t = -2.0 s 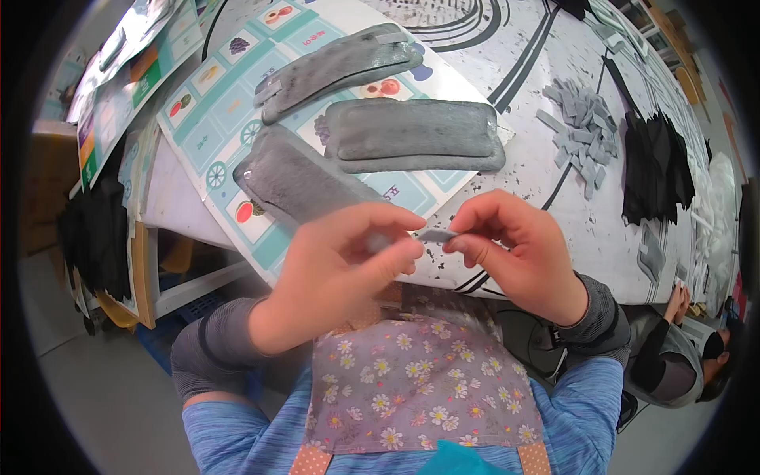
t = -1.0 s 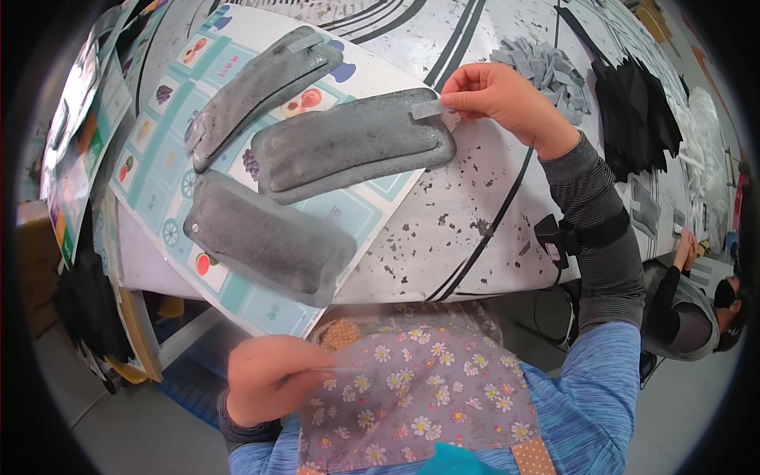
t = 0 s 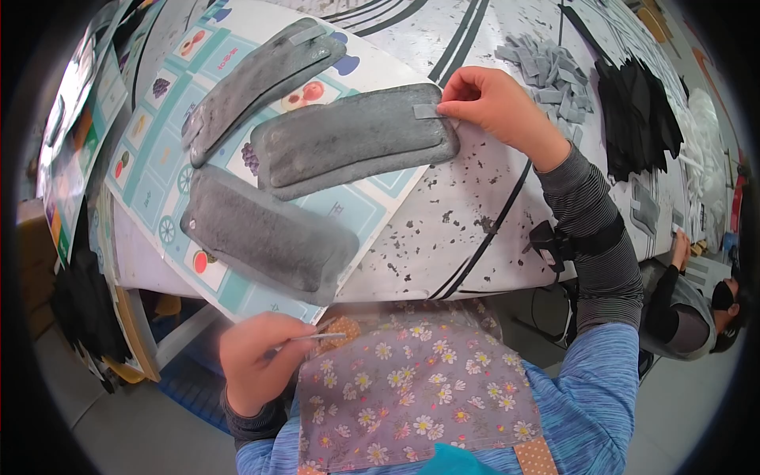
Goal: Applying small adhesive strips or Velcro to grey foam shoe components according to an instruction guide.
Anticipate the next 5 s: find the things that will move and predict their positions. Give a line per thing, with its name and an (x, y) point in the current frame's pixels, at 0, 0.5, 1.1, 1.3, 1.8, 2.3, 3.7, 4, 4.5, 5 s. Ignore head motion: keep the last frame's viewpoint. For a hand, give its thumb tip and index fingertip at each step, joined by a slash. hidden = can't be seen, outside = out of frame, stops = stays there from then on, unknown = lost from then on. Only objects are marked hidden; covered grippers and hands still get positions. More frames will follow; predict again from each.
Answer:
small grey strip: (321, 336) (312, 331) (263, 206) (250, 157) (255, 157) (257, 158) (252, 171) stops
left hand: (308, 344)/(304, 329) (304, 339)/(302, 326) (273, 310)/(265, 297) (271, 314)/(272, 301) (285, 306)/(286, 296) (289, 305)/(290, 294) (284, 317)/(281, 307) (330, 337)/(341, 327) (346, 333)/(336, 322) (312, 308)/(308, 304)
right hand: (441, 109)/(446, 107) (446, 116)/(426, 114) (280, 156)/(279, 144) (274, 130)/(280, 123) (277, 131)/(283, 126) (281, 131)/(286, 124) (404, 90)/(388, 78) (385, 339)/(374, 318) (358, 330)/(359, 321) (345, 278)/(373, 267)

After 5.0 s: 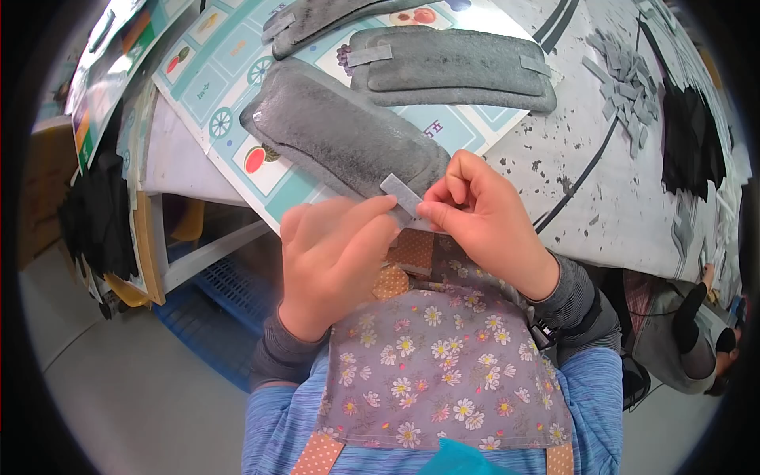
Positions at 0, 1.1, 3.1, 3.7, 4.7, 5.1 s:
small grey strip: hidden hidden (233, 154) (238, 86) (294, 98) (289, 101)
small grey strip: hidden hidden (297, 171) (229, 150) (298, 136) (293, 134)
left hand: (382, 232)/(383, 224) (412, 249)/(415, 201) (272, 169)/(272, 144) (229, 151)/(246, 158) (305, 149)/(287, 145) (307, 146)/(290, 130)
right hand: (427, 207)/(462, 200) (624, 134)/(628, 129) (229, 61)/(231, 60) (232, 73)/(232, 70) (292, 83)/(292, 69) (279, 67)/(292, 63)

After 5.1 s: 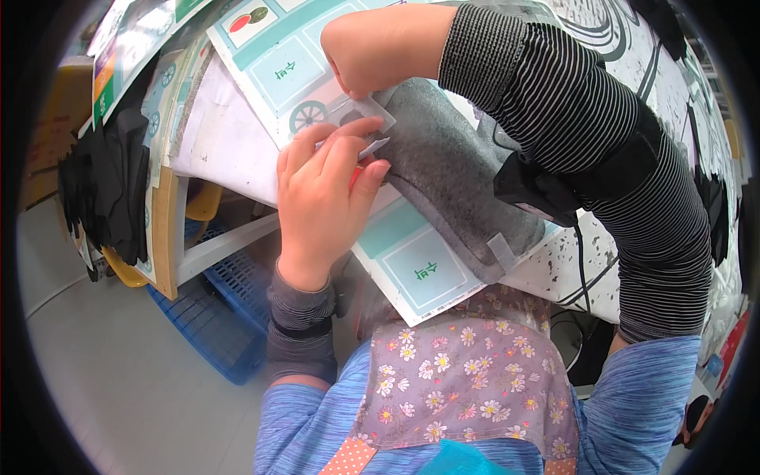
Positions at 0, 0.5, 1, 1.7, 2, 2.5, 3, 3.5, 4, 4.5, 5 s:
grey foam pad: (464, 27) (464, 27) (464, 27) (464, 27) (464, 27) (464, 27) (469, 22) (481, 17) (496, 15) (496, 17) (485, 13)
small grey strip: (375, 112) (382, 115) (359, 108) stops
small grey strip: (374, 147) (324, 114) (325, 130) hidden hidden hidden hidden hidden hidden hidden hidden
left hand: (387, 163)/(371, 142) (388, 142)/(366, 102) (359, 152)/(344, 134) (442, 265)/(465, 239) (387, 79)/(386, 61) (338, 52)/(328, 50) (355, 96)/(353, 86) (395, 95)/(396, 84) (442, 110)/(445, 100) (450, 112)/(448, 103) (443, 123)/(450, 116)
right hand: (366, 70)/(376, 69) (487, 133)/(499, 114) (555, 255)/(566, 246) (679, 192)/(682, 182) (622, 114)/(619, 108) (515, 8)/(513, 5) (510, 7)/(514, 11) outside (521, 12)/outside (531, 8)/outside outside

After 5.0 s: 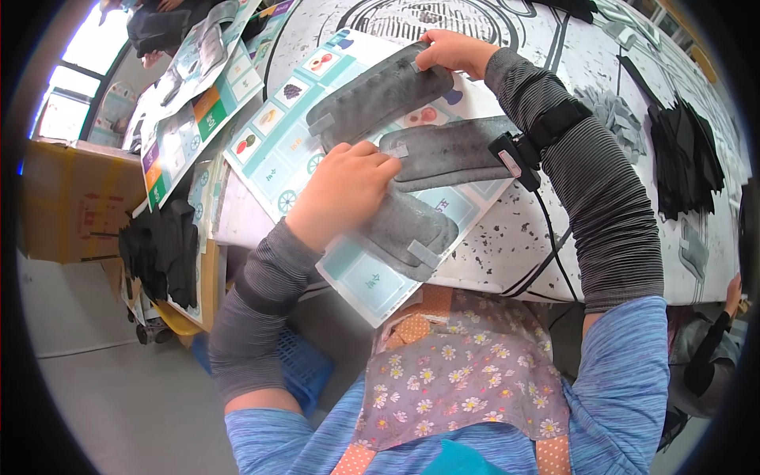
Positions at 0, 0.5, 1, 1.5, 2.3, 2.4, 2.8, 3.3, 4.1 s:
grey foam pad: (380, 95) (371, 86) (321, 26) (569, 77) (702, 263) (701, 264) (728, 281) (735, 287) (740, 273)
left hand: (384, 182)/(387, 175) (394, 185)/(394, 177) (422, 183)/(415, 177) (409, 182)/(402, 166) (401, 178)/(396, 159) (400, 180)/(394, 161) (400, 177)/(397, 156) (404, 164)/(396, 141) (400, 170)/(397, 144)
right hand: (418, 67)/(416, 54) (395, 46)/(401, 38) outside (623, 50)/(605, 30) (695, 275)/(697, 272) (694, 275)/(696, 273) (722, 291)/(732, 292) (728, 294)/(735, 296) (723, 279)/(729, 280)

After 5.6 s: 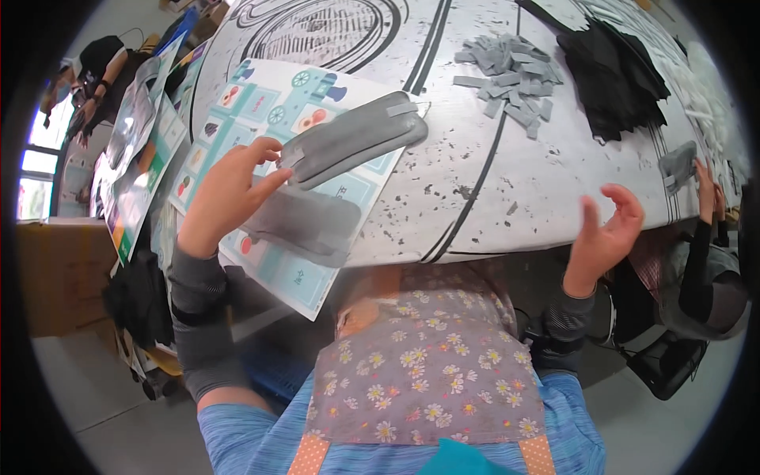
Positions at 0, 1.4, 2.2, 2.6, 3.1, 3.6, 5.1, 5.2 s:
grey foam pad: (302, 223) (302, 223) (302, 223) (294, 221) (290, 225) (274, 243) (338, 255) (383, 241)
small grey strip: (332, 241) (332, 241) (332, 241) (334, 245) (326, 244) (282, 270) (393, 261) (447, 250)
small grey strip: hidden (234, 214) (234, 214) (234, 212) (232, 212) (228, 213) (277, 248) (308, 233)
left hand: (280, 180)/(274, 155) (329, 281)/(321, 267) (310, 283)/(319, 269) (311, 278)/(315, 268) (300, 276)/(303, 272) (251, 292)/(248, 289) (280, 285)/(275, 280) (264, 286)/(258, 285)
right hand: (591, 189)/(618, 187) (383, 233)/(382, 228) (369, 246)/(365, 241) (368, 228)/(370, 224) (306, 160)/(295, 160) (299, 163)/(303, 161) (412, 270)/(392, 256) (468, 257)/(456, 247)

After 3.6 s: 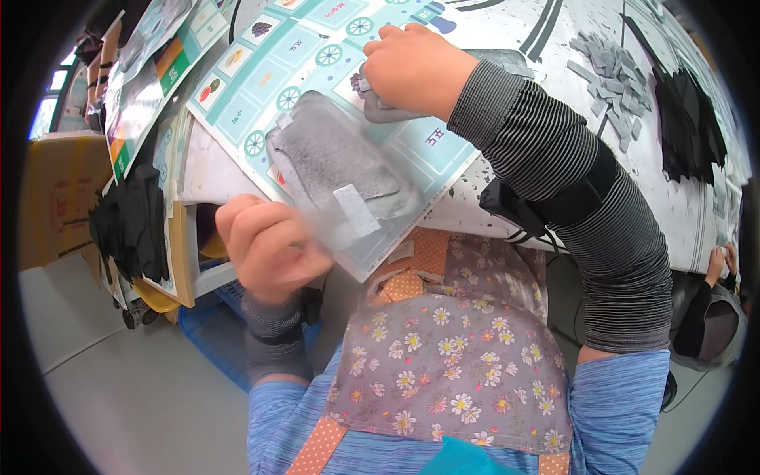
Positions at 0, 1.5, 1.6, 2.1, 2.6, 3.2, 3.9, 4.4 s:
grey foam pad: (484, 65) (484, 65) (484, 65) (484, 65) (484, 65) (484, 65) (443, 85) (450, 75)
grey foam pad: (342, 172) (464, 217) (503, 212) (636, 214) (681, 214) (691, 215) stops
small grey strip: (518, 70) (518, 70) (518, 70) (518, 70) (518, 70) (518, 70) (507, 71) (515, 55)
small grey strip: (356, 211) (517, 241) (555, 241) hidden hidden hidden hidden hidden
small grey strip: (284, 120) (391, 187) (432, 178) (596, 201) (663, 211) hidden hidden hidden
left hand: (299, 231)/(304, 228) (323, 222)/(319, 216) (301, 220)/(295, 218) (290, 212)/(286, 211) (315, 208)/(305, 212) (365, 199)/(362, 160) (380, 202)/(378, 167) (383, 200)/(380, 167)
right hand: (391, 84)/(394, 83) (536, 258)/(543, 242) (574, 256)/(582, 247) (676, 250)/(682, 241) (701, 241)/(707, 228) (621, 144)/(620, 120) (525, 74)/(530, 73) (521, 43)/(511, 36)

